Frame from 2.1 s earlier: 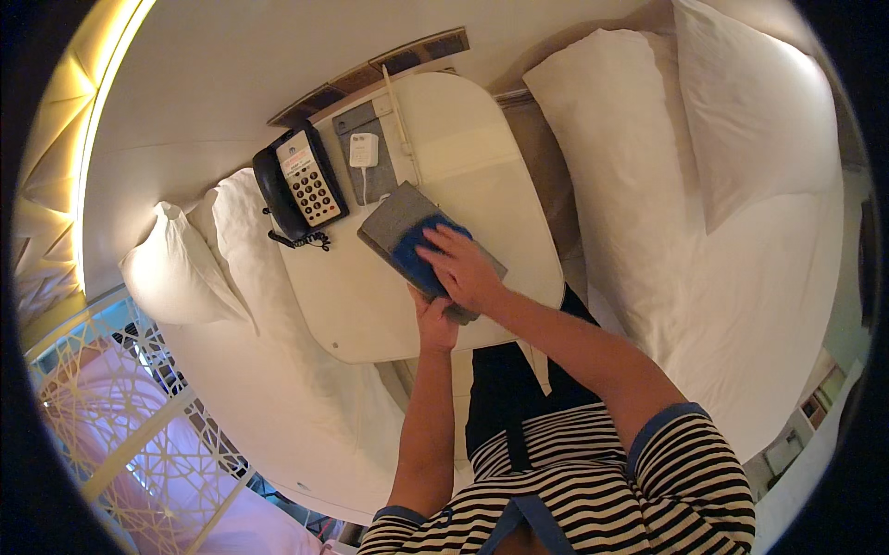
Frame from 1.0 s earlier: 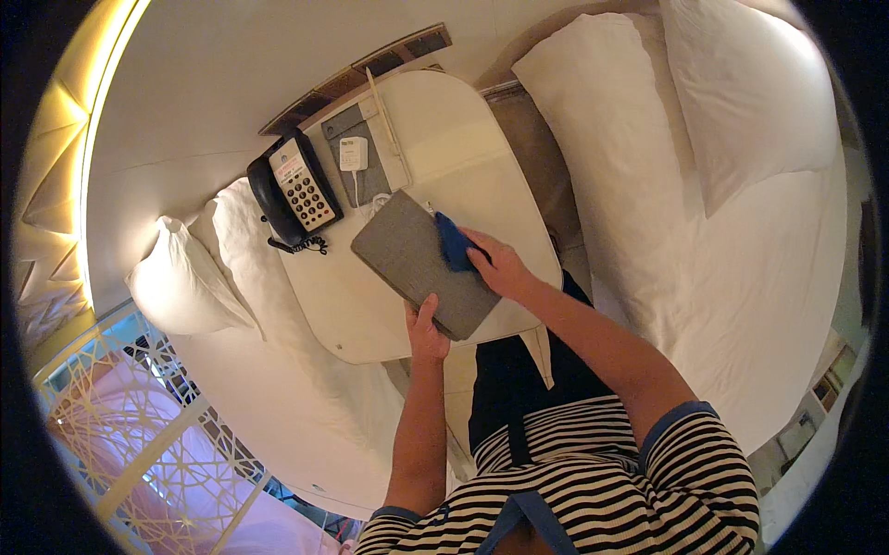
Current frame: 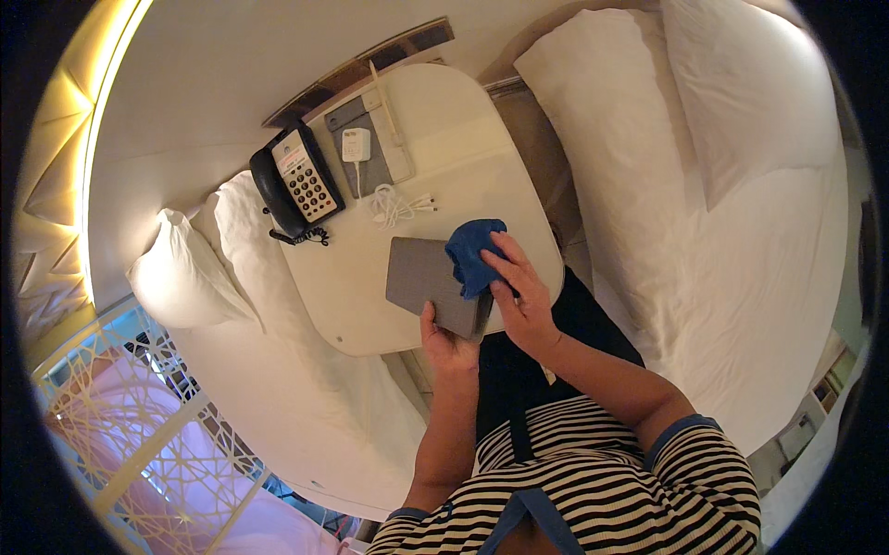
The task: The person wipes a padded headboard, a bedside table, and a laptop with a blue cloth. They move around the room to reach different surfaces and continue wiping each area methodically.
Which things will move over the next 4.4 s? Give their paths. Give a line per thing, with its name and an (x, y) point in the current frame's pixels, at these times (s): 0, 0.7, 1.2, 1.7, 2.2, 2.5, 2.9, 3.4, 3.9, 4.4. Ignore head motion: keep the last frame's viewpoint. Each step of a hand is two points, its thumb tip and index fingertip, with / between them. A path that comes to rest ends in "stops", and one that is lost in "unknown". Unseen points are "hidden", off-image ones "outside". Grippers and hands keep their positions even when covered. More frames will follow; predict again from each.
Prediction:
blue cloth: (474, 255) (471, 239) (446, 234) (423, 256) (540, 206) (537, 197) (536, 162) (520, 129) (480, 89) (492, 193)
flat grey case: (438, 282) (423, 279) (451, 274) (468, 299) (465, 203) (482, 190) (485, 184) (477, 165) (422, 103) (427, 115)
left hand: (426, 302)/(438, 279) (433, 300)/(428, 283) (490, 315)/(460, 290) (497, 318)/(467, 297) (482, 259)/(452, 236) (520, 229)/(505, 197) (505, 253)/(515, 216) (515, 226)/(514, 192) (463, 167)/(449, 133) (495, 250)/(481, 223)
right hand: (495, 286)/(483, 258) (502, 251)/(483, 229) (467, 245)/(449, 220) (437, 261)/(419, 247) (552, 192)/(543, 186) (547, 181)/(541, 175) (551, 143)/(545, 140) (529, 108)/(524, 105) (499, 71)/(495, 69) (504, 231)/(489, 207)

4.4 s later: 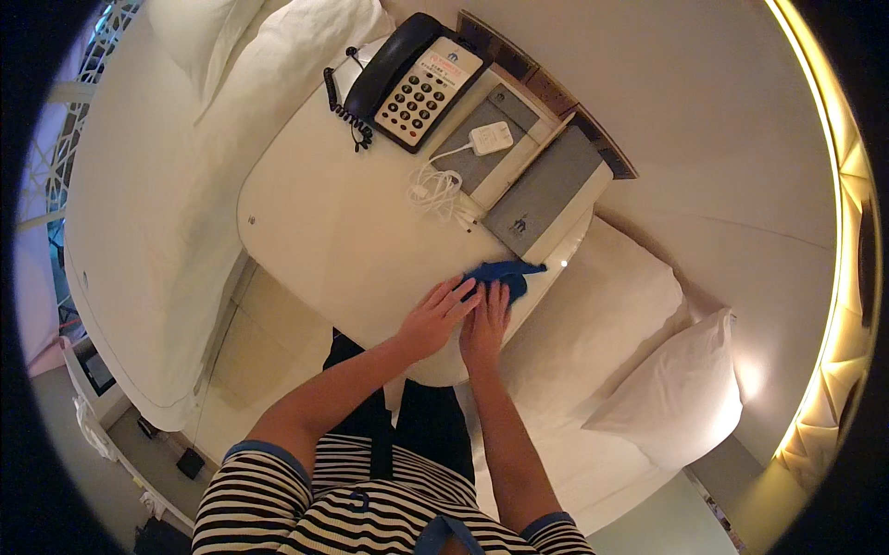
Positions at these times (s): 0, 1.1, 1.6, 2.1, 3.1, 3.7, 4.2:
blue cloth: (500, 282) (464, 229) (466, 234) (449, 276) (394, 182) (298, 183) (284, 252)
left hand: (455, 316)/(472, 291) (452, 268)/(462, 236) (451, 269)/(460, 242) (433, 306)/(444, 279) (377, 209)/(386, 183) (291, 215)/(290, 191) (285, 282)/(282, 259)
right hand: (470, 308)/(483, 284) (457, 266)/(462, 243) (461, 264)/(468, 242) (447, 304)/(452, 277) (397, 212)/(397, 183) (307, 208)/(295, 183) (296, 274)/(283, 253)

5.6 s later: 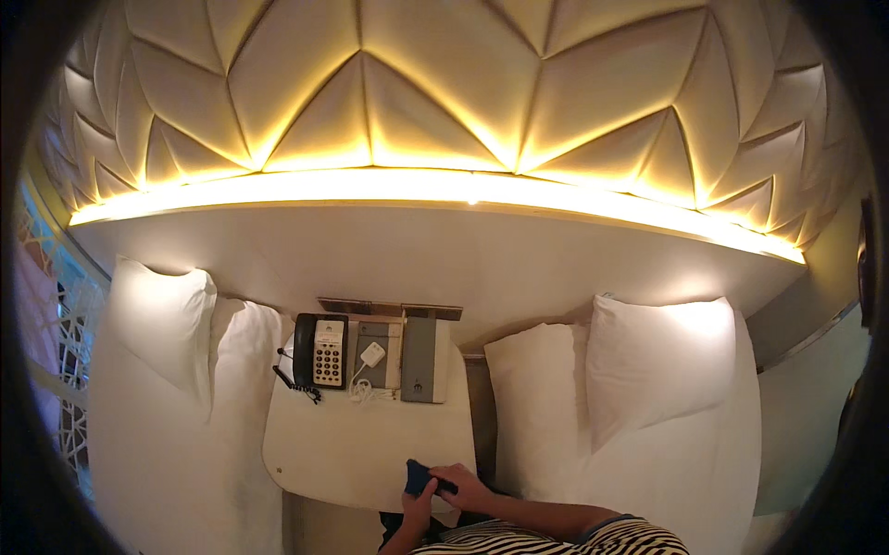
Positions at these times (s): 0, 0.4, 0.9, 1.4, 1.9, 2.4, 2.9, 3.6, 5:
blue cloth: (422, 479) (449, 461) (456, 473) (418, 457) (415, 379) (447, 336) (518, 286) (587, 100) (650, 44)
left hand: (432, 482)/(428, 477) (450, 465)/(437, 444) (420, 472)/(421, 445) (384, 448)/(392, 431) (398, 374)/(400, 365) (440, 340)/(412, 332) (501, 298)/(494, 280) (580, 113)/(574, 96) (637, 64)/(637, 42)
right hand: (439, 489)/(431, 469) (463, 452)/(454, 437) (495, 443)/(482, 433) (450, 428)/(443, 423) (443, 365)/(434, 360) (467, 333)/(457, 321) (545, 280)/(536, 253) (584, 117)/(586, 101) (646, 62)/(654, 47)

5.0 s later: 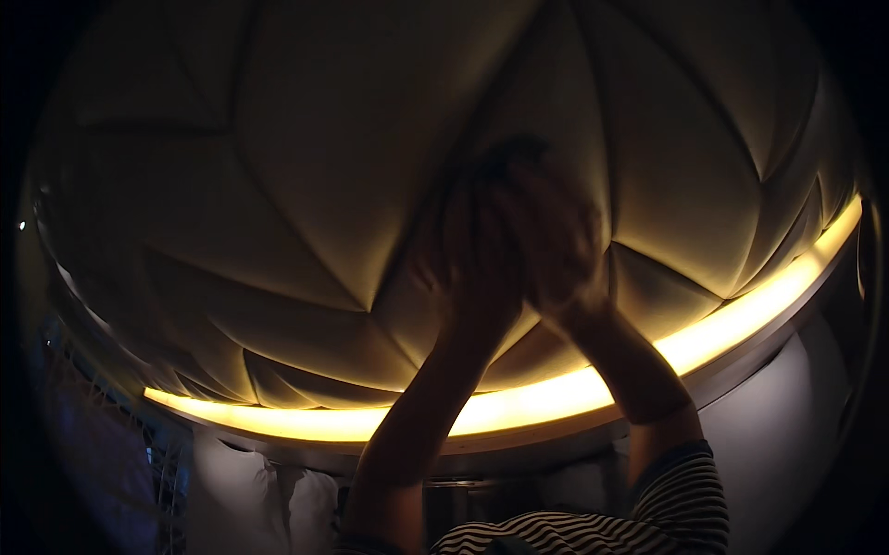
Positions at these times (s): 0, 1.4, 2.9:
blue cloth: (503, 173) (494, 323) (466, 376)
left hand: (503, 228)/(480, 189) (490, 350)/(468, 327) (467, 396)/(463, 385)
right hand: (503, 230)/(498, 195) (491, 353)/(478, 334) (476, 394)/(473, 386)

